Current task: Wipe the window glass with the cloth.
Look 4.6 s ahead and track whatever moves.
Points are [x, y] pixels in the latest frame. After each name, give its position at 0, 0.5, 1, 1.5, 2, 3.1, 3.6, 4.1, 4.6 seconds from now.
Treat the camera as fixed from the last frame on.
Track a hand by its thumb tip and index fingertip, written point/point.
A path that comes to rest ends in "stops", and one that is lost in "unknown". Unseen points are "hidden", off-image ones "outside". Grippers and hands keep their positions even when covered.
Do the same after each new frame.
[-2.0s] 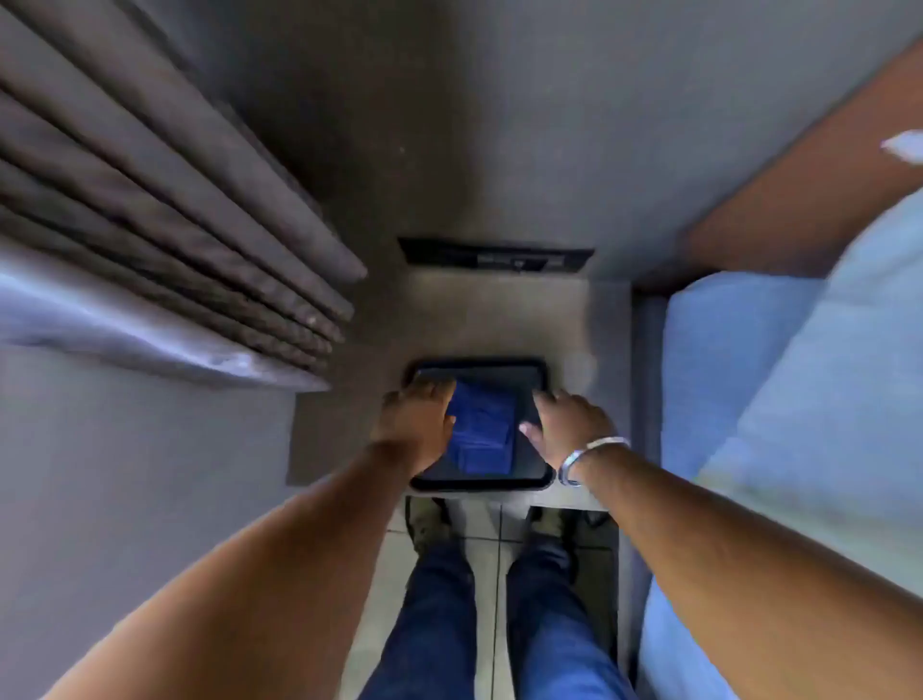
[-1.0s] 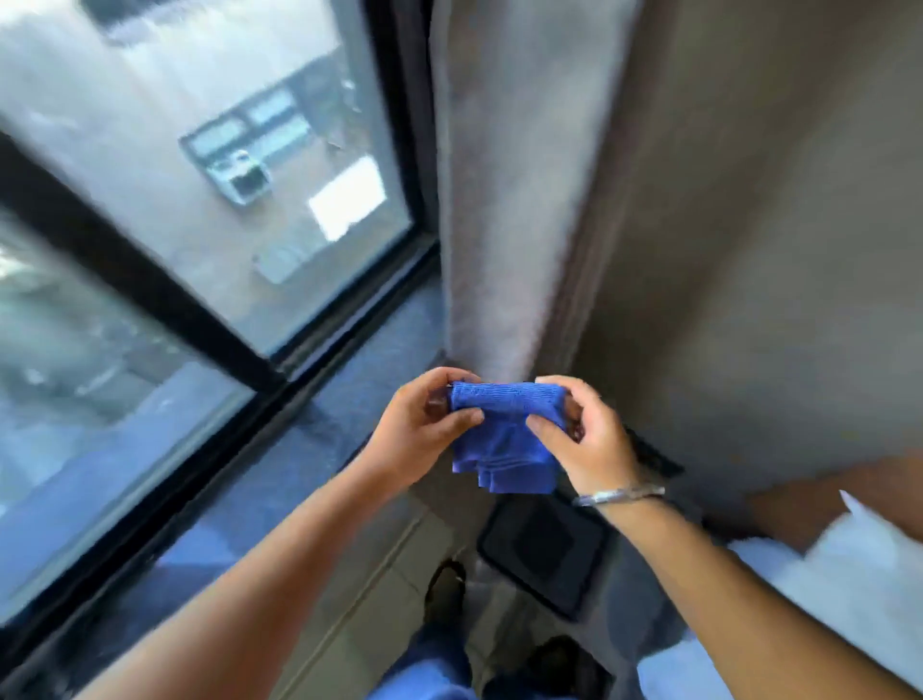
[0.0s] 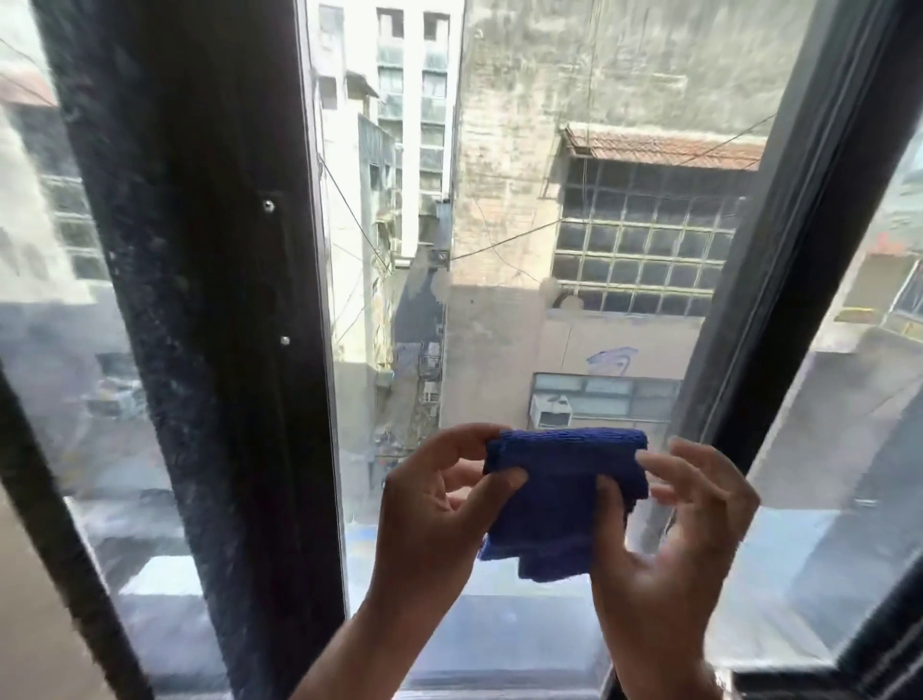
folded blue cloth: [560, 499] [540, 458] [626, 334] [635, 285] [570, 237] [599, 274] [595, 248] [615, 332] [544, 364]
left hand: [519, 474]/[510, 436] [488, 431]/[473, 378] [455, 417]/[381, 354] [454, 423]/[379, 364] [449, 426]/[380, 365] [453, 423]/[381, 363] [451, 424]/[379, 364] [445, 177]/[394, 57] [459, 122]/outside
right hand: [602, 483]/[626, 457] [508, 492]/[558, 431] [605, 377]/[676, 293] [569, 305]/[616, 234] [504, 272]/[521, 187] [554, 302]/[561, 219] [532, 280]/[551, 192] [541, 360]/[569, 286] [529, 402]/[497, 331]

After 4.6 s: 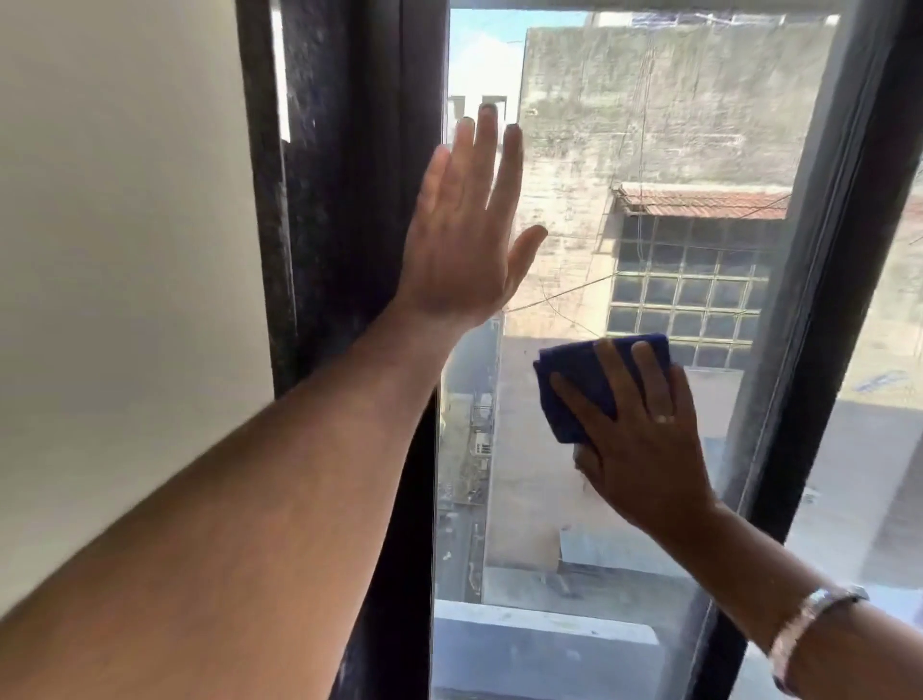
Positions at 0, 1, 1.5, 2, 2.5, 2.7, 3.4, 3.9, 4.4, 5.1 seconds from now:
folded blue cloth: [603, 390] [539, 381] [538, 427] [614, 409] [710, 290] [566, 382] [690, 235] [661, 252] [740, 426] outside
left hand: [539, 215]/[505, 127] [536, 217]/[510, 131] [535, 217]/[512, 130] [535, 215]/[510, 131] [529, 213]/[512, 131] [528, 216]/[512, 131] [526, 216]/[512, 134] [519, 211]/[513, 131] [642, 248]/[627, 152] outside
right hand: [590, 422]/[564, 362] [515, 414]/[494, 357] [539, 460]/[496, 409] [598, 440]/[573, 378] [664, 313]/[668, 239] [554, 418]/[521, 359] [650, 274]/[640, 194] [617, 298]/[613, 211] [717, 443]/[703, 388] outside

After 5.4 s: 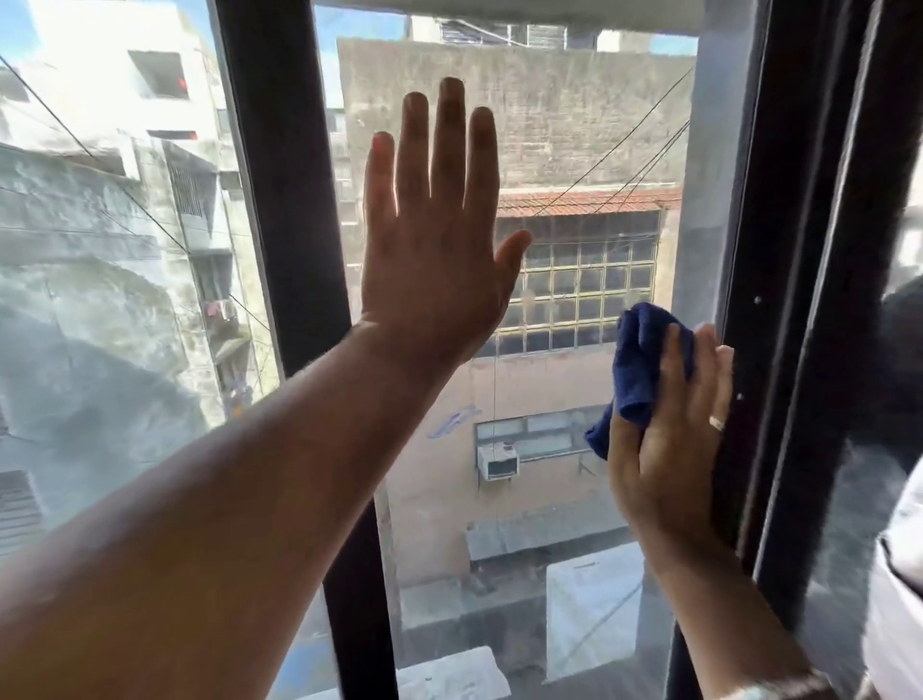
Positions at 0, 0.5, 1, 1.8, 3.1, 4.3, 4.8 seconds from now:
folded blue cloth: [649, 378] [561, 444] [615, 452] [509, 487] [466, 519] [655, 291] [650, 332]
right hand: [636, 396]/[672, 329] [530, 475]/[522, 396] [573, 467]/[581, 403] [487, 516]/[468, 448] [464, 541]/[425, 491] [625, 305]/[650, 220] [619, 350]/[629, 276]

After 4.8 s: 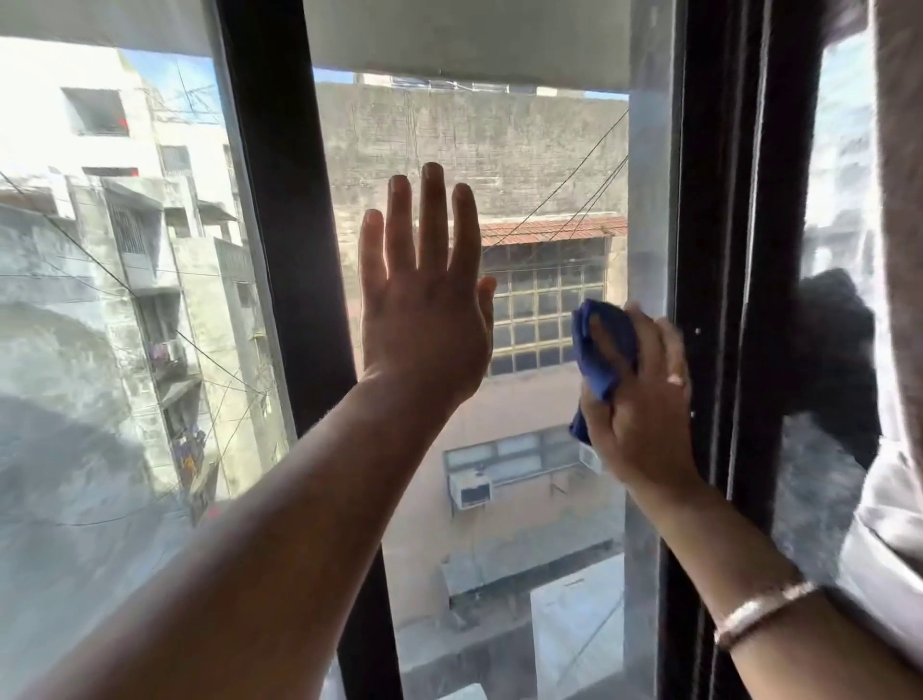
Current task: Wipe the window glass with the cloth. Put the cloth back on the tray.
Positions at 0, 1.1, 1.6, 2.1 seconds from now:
folded blue cloth: [611, 365] [547, 478] outside hidden
left hand: [492, 272]/[456, 182] [508, 490]/[489, 445] [537, 595]/[569, 569] outside
right hand: [587, 382]/[590, 317] [568, 472]/[570, 390] [613, 678]/[643, 635] unknown

